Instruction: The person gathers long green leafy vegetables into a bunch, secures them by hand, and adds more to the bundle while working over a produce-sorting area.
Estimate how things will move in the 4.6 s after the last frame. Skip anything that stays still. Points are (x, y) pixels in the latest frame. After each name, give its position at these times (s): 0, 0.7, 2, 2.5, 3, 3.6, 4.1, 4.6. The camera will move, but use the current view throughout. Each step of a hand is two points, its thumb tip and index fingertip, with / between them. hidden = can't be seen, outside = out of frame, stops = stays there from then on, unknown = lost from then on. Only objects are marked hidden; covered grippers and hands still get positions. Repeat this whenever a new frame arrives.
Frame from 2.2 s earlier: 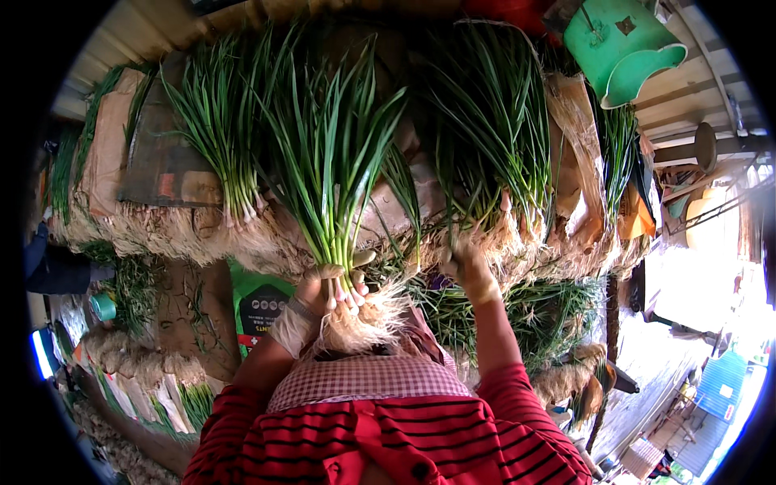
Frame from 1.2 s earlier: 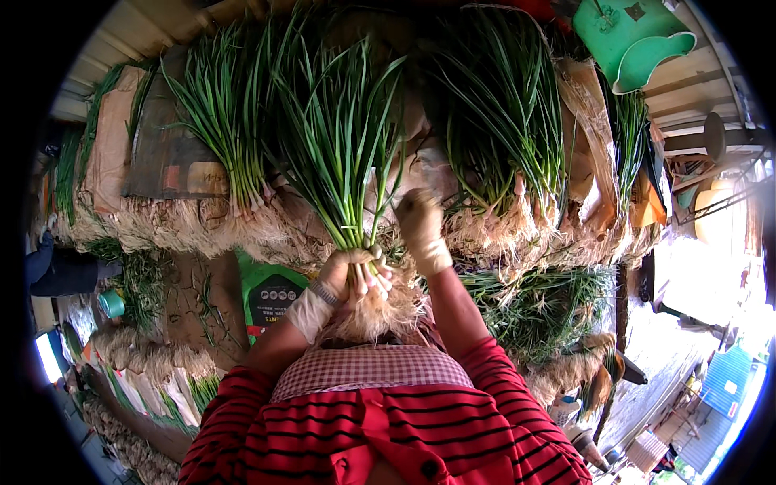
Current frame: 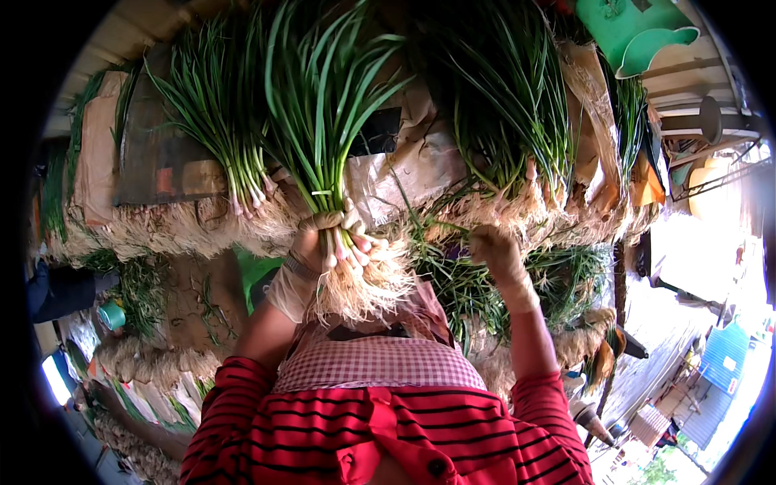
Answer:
large bunch of green garlic: (323, 170) (404, 139) (369, 157) (374, 157) (351, 162) (354, 156) (352, 159) (358, 163)
handful of green garlic stalks: hidden hidden hidden (539, 121) (601, 111) (626, 123) (727, 158) (539, 96)
left hand: (336, 212)/(349, 207) (428, 155)/(435, 172) (391, 216)/(397, 214) (407, 220)/(422, 221) (376, 220)/(393, 232) (377, 221)/(392, 223) (378, 217)/(391, 222) (382, 221)/(386, 231)
right hand: (468, 244)/(462, 229) (495, 278)/(523, 217) (560, 261)/(558, 259) (486, 191)/(490, 185) (598, 189)/(600, 174) (659, 211)/(660, 200) (701, 197)/(707, 193) (528, 153)/(547, 122)

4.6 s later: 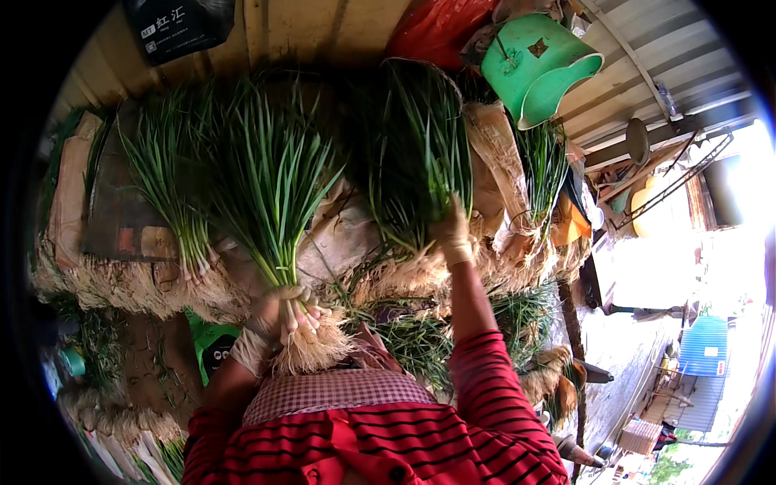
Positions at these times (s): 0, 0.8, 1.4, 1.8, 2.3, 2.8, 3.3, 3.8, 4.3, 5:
large bunch of green garlic: (275, 240) (260, 241) (260, 242) (274, 237) (269, 240) (261, 240) (254, 237) (244, 236) (255, 236) (236, 217)
handful of green garlic stalks: (434, 164) (337, 183) (332, 192) stops
left hand: (297, 289)/(302, 297) (279, 292)/(283, 302) (279, 289)/(289, 291) (289, 295)/(300, 293) (292, 288)/(302, 289) (276, 287)/(296, 287) (263, 292)/(281, 294) (264, 288)/(276, 286) (270, 293)/(284, 290) (249, 278)/(266, 268)
right hand: (433, 217)/(450, 186) (358, 250)/(361, 233) (345, 280)/(348, 269) (321, 318)/(314, 305) (309, 253)/(304, 249) (350, 316)/(345, 300) (342, 279)/(343, 265) (315, 254)/(311, 251) (345, 287)/(349, 283) (343, 248)/(356, 228)

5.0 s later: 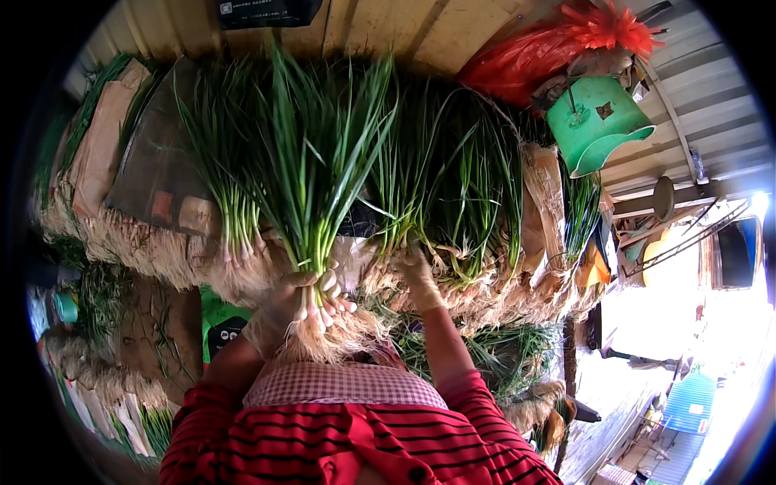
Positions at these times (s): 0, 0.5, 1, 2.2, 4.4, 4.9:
large bunch of green garlic: (310, 212) (299, 218) (318, 224) (298, 225) (282, 222) (309, 232)
left hand: (315, 277)/(332, 269) (305, 280)/(324, 268) (329, 282)/(340, 284) (305, 298)/(322, 293) (287, 275)/(306, 267) (315, 291)/(329, 291)
right hand: (395, 259)/(409, 242) (436, 256)/(434, 253) (352, 279)/(354, 259) (420, 331)/(417, 331) (460, 268)/(458, 263) (352, 303)/(347, 294)

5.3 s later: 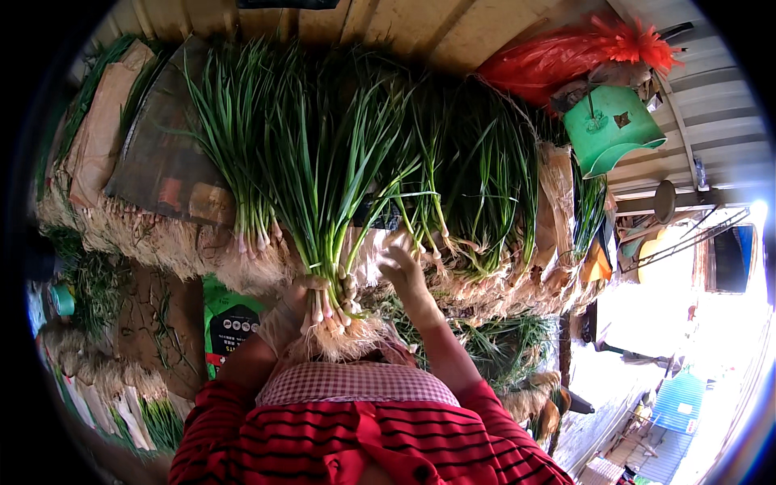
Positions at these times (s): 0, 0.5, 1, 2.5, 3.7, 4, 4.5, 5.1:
large bunch of green garlic: (323, 221) (338, 229) (333, 233) (343, 237) (349, 229) (347, 228) (339, 236) (315, 237)
handful of green garlic stalks: (427, 200) (427, 200) (425, 205) (431, 205) (431, 205) (431, 205) (431, 205) (413, 181)
left hand: (322, 281)/(342, 277) (335, 281)/(361, 278) (340, 291)/(355, 295) (352, 297)/(373, 296) (358, 285)/(374, 281) (363, 278)/(382, 277) (351, 290)/(370, 273) (334, 289)/(346, 289)
right hand: (386, 269)/(388, 255) (433, 340)/(433, 327) (430, 228)/(428, 213) (421, 297)/(421, 279) (369, 250)/(370, 252) (378, 248)/(377, 239) (455, 230)/(454, 219) (399, 238)/(419, 216)

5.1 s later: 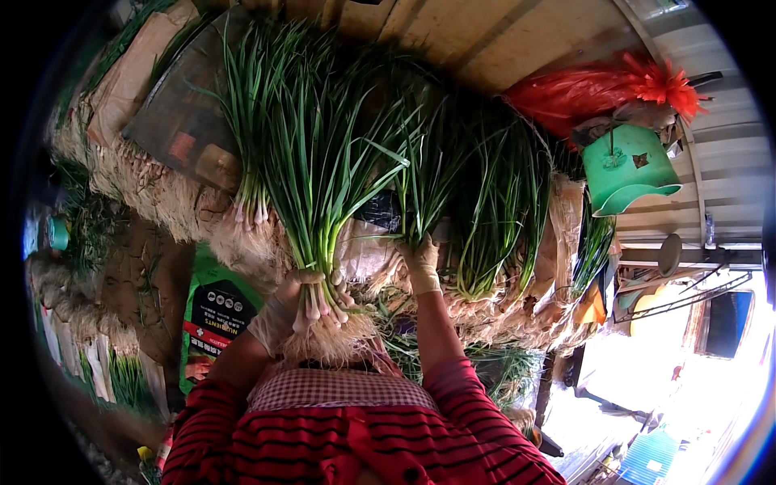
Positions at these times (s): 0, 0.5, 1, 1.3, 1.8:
large bunch of green garlic: (314, 218) (328, 214) (379, 235) (361, 232) (365, 236)
handful of green garlic stalks: (424, 188) (403, 245) hidden hidden hidden
long green garlic stalk: hidden hidden (510, 252) (523, 260) (509, 210)
left hand: (321, 275)/(334, 277) (336, 270)/(349, 263) (375, 298)/(385, 295) (358, 292)/(369, 292) (360, 284)/(372, 285)
right hand: (399, 242)/(423, 225) (401, 319)/(411, 298) (473, 311)/(480, 299) (525, 344)/(527, 339) (491, 262)/(503, 244)

